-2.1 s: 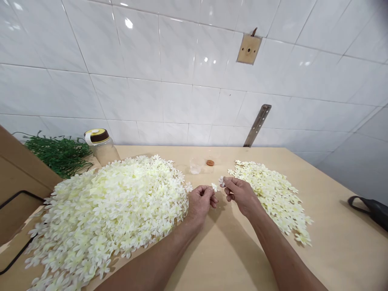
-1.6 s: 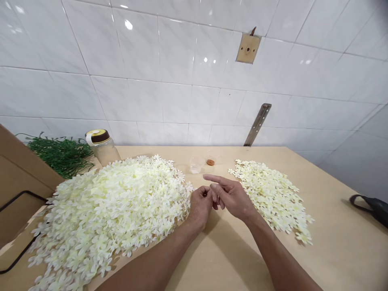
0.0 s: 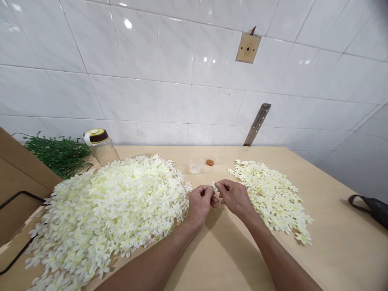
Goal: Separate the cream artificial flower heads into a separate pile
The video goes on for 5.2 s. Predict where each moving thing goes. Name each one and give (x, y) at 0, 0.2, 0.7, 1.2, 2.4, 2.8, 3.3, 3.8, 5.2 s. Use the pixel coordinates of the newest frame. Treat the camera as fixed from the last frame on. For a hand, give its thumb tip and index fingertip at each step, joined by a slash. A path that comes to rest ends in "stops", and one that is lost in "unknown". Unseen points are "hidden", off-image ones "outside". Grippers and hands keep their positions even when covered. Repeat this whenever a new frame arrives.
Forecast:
right hand: (217, 183)/(218, 192) (218, 182)/(219, 193) (217, 183)/(219, 194) (225, 176)/(224, 184) (215, 184)/(215, 190) (217, 184)/(218, 195) (215, 185)/(215, 191) (217, 183)/(219, 195) (212, 178)/(211, 179)

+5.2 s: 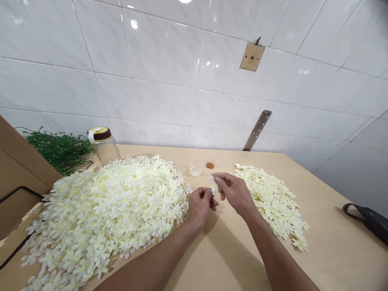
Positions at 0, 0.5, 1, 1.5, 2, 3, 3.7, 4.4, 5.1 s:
right hand: (214, 181)/(212, 182) (214, 189)/(216, 192) (217, 186)/(218, 197) (225, 180)/(227, 190) (217, 184)/(214, 182) (218, 184)/(220, 195) (213, 188)/(207, 184) (215, 189)/(215, 194) (217, 187)/(216, 195)

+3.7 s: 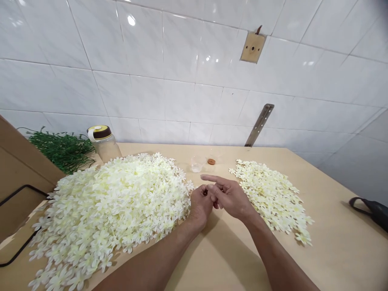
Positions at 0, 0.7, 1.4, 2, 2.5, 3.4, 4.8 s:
right hand: (213, 184)/(207, 180) (215, 185)/(216, 190) (218, 183)/(216, 191) (217, 183)/(217, 191) (217, 184)/(216, 191) (218, 183)/(218, 192) (222, 178)/(224, 190)

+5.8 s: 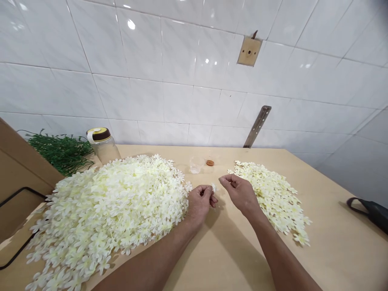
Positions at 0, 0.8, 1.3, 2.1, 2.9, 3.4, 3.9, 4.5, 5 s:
left hand: (213, 186)/(214, 192) (213, 187)/(214, 193) (214, 187)/(215, 194) (214, 188)/(215, 194) (212, 184)/(213, 191) (216, 186)/(215, 193) (209, 181)/(209, 189) (220, 191)/(219, 198) (213, 186)/(212, 192)
right hand: (220, 178)/(219, 182) (216, 183)/(220, 196) (214, 185)/(216, 192) (215, 184)/(218, 194) (220, 179)/(222, 193) (215, 189)/(221, 201) (220, 188)/(225, 194) (216, 181)/(213, 177) (214, 190)/(216, 196)

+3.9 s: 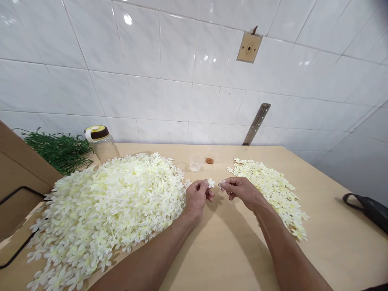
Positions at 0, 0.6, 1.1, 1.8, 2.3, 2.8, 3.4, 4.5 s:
small stack of cream artificial flower heads: (211, 184) (217, 191) (215, 189) (218, 184) (178, 174) hidden hidden hidden
left hand: (209, 179)/(209, 187) (219, 189)/(218, 196) (213, 184)/(212, 190) (217, 187)/(216, 195) (217, 193)/(217, 200) (207, 189)/(208, 183) (217, 200)/(225, 199) (217, 198)/(223, 199)
right hand: (220, 186)/(224, 191) (216, 179)/(212, 175) (214, 188)/(216, 194) (221, 176)/(223, 191) (183, 174)/(188, 183) (214, 177)/(213, 178) (260, 177)/(257, 179) (234, 165)/(233, 168)

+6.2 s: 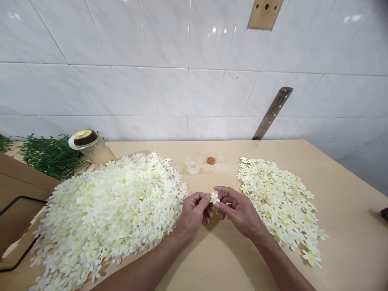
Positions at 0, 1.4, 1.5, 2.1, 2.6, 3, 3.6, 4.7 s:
left hand: (212, 196)/(213, 205) (213, 200)/(212, 190) (213, 200)/(214, 192) (214, 199)/(216, 198) (217, 201)/(219, 199) (208, 195)/(211, 200) (211, 194)/(216, 210) (219, 205)/(217, 215)
right hand: (217, 203)/(214, 191) (219, 199)/(215, 204) (221, 198)/(213, 200) (221, 201)/(215, 202) (219, 200)/(216, 205) (221, 197)/(216, 194) (217, 203)/(211, 196) (220, 203)/(217, 199)

